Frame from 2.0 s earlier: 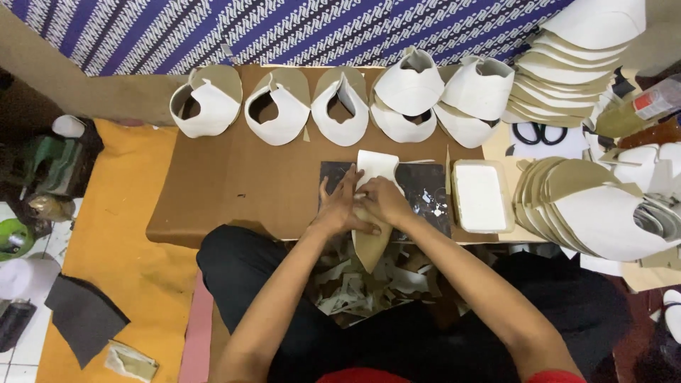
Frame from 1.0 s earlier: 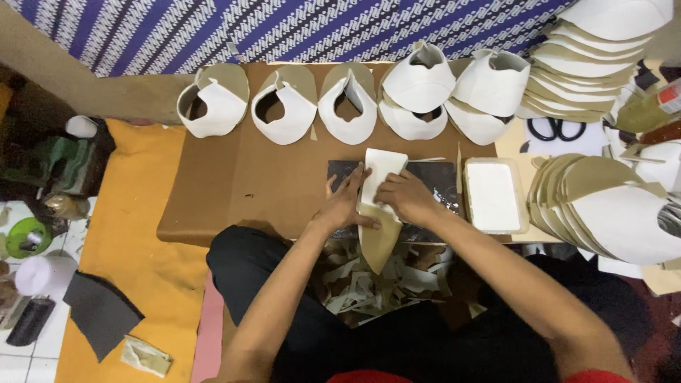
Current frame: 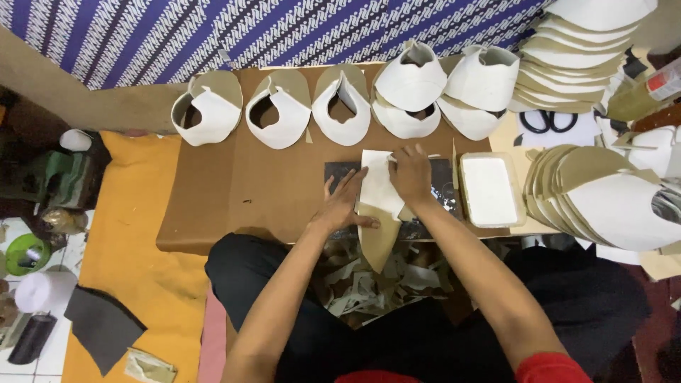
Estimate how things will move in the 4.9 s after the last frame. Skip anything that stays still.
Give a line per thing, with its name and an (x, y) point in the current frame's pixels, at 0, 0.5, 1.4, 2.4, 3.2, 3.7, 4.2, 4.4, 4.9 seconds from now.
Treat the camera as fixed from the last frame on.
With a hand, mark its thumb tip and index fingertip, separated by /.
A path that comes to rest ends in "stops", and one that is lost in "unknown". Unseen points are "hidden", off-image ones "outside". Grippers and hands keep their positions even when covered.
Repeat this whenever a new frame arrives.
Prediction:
small glue sponge: (393, 159) (380, 163) (393, 190) (411, 177) (370, 174) (367, 173) (399, 146) (389, 193) (396, 215)
left hand: (376, 225)/(365, 169) (377, 227)/(367, 174) (375, 226)/(366, 173) (376, 224)/(368, 171) (376, 224)/(356, 162) (374, 223)/(351, 160) (376, 223)/(356, 161) stops
right hand: (392, 161)/(392, 158) (382, 164)/(378, 161) (396, 194)/(391, 191) (416, 183)/(414, 177) (371, 179)/(370, 174) (367, 178)/(369, 173) (401, 150)/(401, 143) (394, 193)/(386, 191) (395, 218)/(392, 213)

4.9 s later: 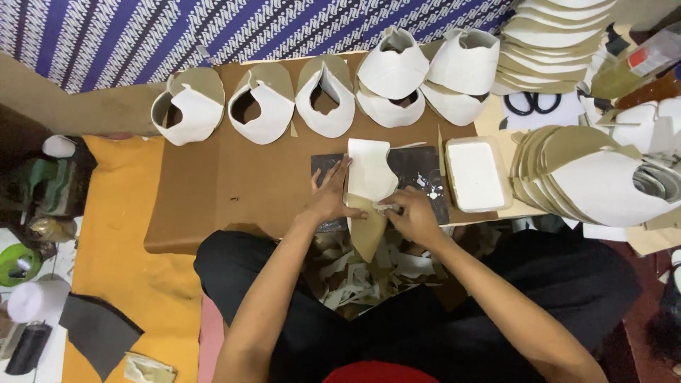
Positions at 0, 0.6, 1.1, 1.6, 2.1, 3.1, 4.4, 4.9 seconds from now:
white and tan shoe upper: (368, 197) (366, 199) (367, 204) (372, 196) (371, 196) (368, 196) (376, 175) (359, 172)
small glue sponge: (385, 206) (380, 186) (350, 180) (389, 143) (388, 130) (392, 185) (429, 169) (425, 169)
left hand: (366, 216)/(346, 157) (366, 216)/(347, 156) (366, 215)/(339, 154) (370, 217)/(355, 158) (371, 217)/(359, 163) (367, 214)/(357, 161) (290, 151)/(328, 132) (329, 181)/(332, 158)
right hand: (384, 209)/(381, 204) (379, 187)/(378, 183) (352, 183)/(350, 179) (388, 146)/(390, 145) (390, 132)/(392, 127) (395, 188)/(392, 184) (428, 177)/(429, 165) (431, 171)/(423, 164)

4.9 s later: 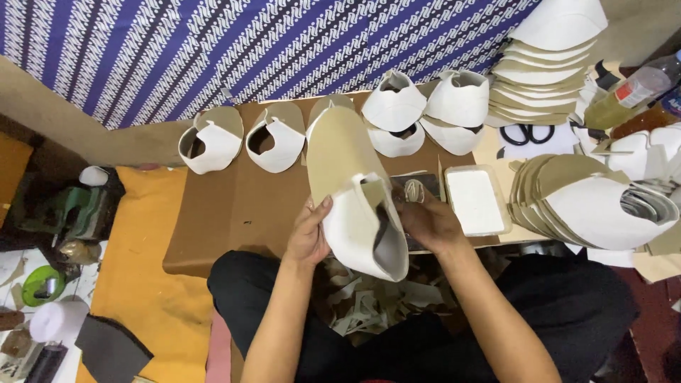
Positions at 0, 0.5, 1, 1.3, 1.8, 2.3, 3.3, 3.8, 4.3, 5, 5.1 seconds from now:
white and tan shoe upper: (354, 195) (357, 199) (326, 103) (329, 125) (330, 121) (335, 106) stops
white and tan shoe upper: (598, 206) (598, 206) (598, 206) (598, 206) (598, 206) (598, 206) (603, 201) (614, 206) (605, 211) (633, 90) (615, 74)
small glue sponge: (414, 191) (397, 181) (360, 78) (349, 103) (345, 86) (383, 158) (421, 205) (427, 206) (426, 204) (432, 198) (450, 189)
left hand: (329, 204)/(332, 183) (313, 192)/(322, 190) (283, 97)/(278, 98) (302, 117)/(301, 119) (303, 99)/(298, 104) (351, 113)/(308, 98) (674, 231)/(662, 218) (667, 235)/outside (638, 239)/(671, 240) (637, 54)/(651, 32) (623, 38)/(652, 13)
right hand: (419, 193)/(413, 187) (399, 185)/(400, 178) (364, 76)/(365, 73) (348, 101)/(351, 104) (346, 85)/(351, 82) (382, 154)/(388, 141) (424, 212)/(422, 202) (429, 210)/(427, 201) (429, 210)/(426, 200) (439, 204)/(440, 189) (458, 197)/(456, 186)

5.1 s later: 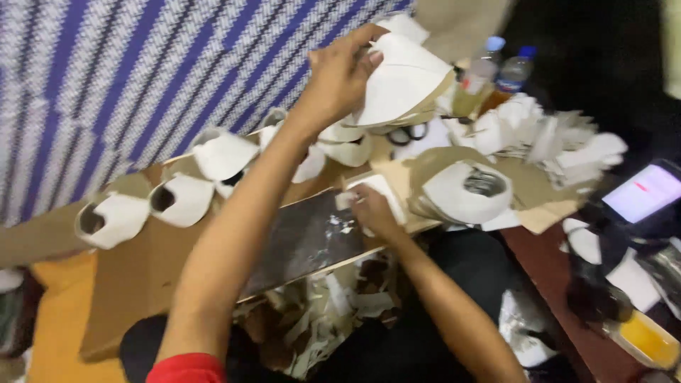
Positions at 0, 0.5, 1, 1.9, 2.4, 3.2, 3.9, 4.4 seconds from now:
white and tan shoe upper: (402, 81) (298, 235) (308, 239) (296, 240) (289, 241) (287, 237) (298, 242) (303, 235)
small glue sponge: (345, 199) (335, 219) (320, 230) (307, 228) (312, 235) (320, 225) (334, 213) (322, 230)
left hand: (378, 59)/(387, 40) (302, 266)/(310, 252) (265, 243)/(274, 248) (268, 239)/(279, 236) (266, 236)/(274, 233) (277, 233)/(287, 231) (290, 246)/(277, 233) (287, 224)/(283, 227)
right hand: (352, 204)/(350, 195) (336, 217)/(337, 212) (317, 228)/(318, 225) (306, 222)/(305, 224) (309, 231)/(308, 229) (315, 229)/(319, 224) (338, 214)/(338, 206) (317, 228)/(322, 224)

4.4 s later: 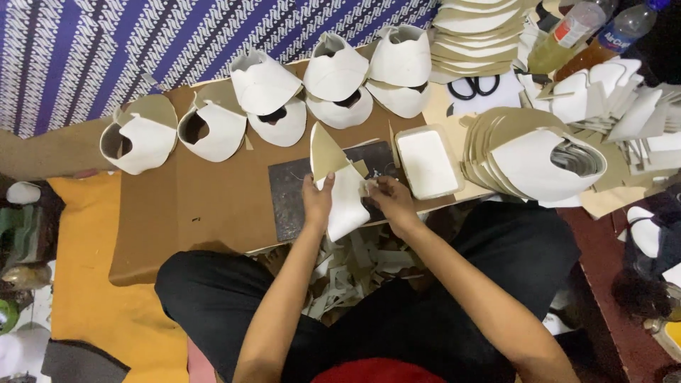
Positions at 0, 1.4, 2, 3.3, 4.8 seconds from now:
small glue sponge: (369, 187) (362, 188) (361, 194) (432, 150) (360, 169)
left hand: (331, 174)/(325, 175) (349, 194)/(344, 174) (333, 167)/(297, 166) (358, 216)/(344, 169) (342, 213)/(331, 162)
right hand: (364, 184)/(368, 180) (360, 191)/(360, 183) (358, 196)/(360, 185) (435, 157)/(432, 147) (358, 177)/(364, 167)

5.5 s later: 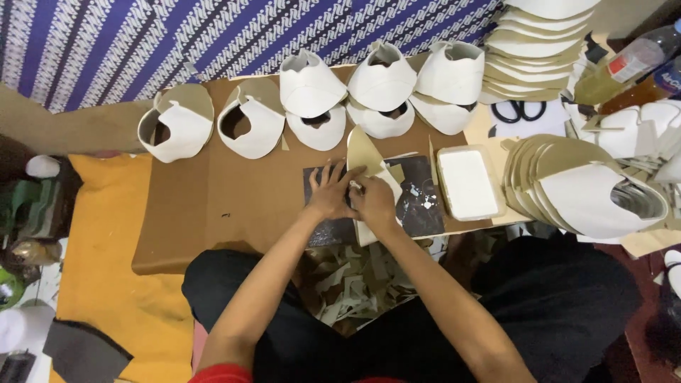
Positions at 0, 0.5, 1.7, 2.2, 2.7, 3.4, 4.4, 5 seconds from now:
small glue sponge: (355, 185) (355, 186) (392, 176) (398, 200) (374, 176) hidden (472, 177) (406, 213)
left hand: (365, 219)/(359, 169) (364, 220)/(359, 170) (371, 222)/(362, 169) (372, 222)/(363, 170) (372, 222)/(361, 169) (368, 232)/(355, 173) stops
right hand: (352, 189)/(355, 184) (354, 191)/(358, 186) (400, 175)/(394, 175) (405, 198)/(398, 200) (378, 173)/(378, 178) (361, 191)/(358, 191) (478, 184)/(478, 177) (417, 222)/(413, 214)

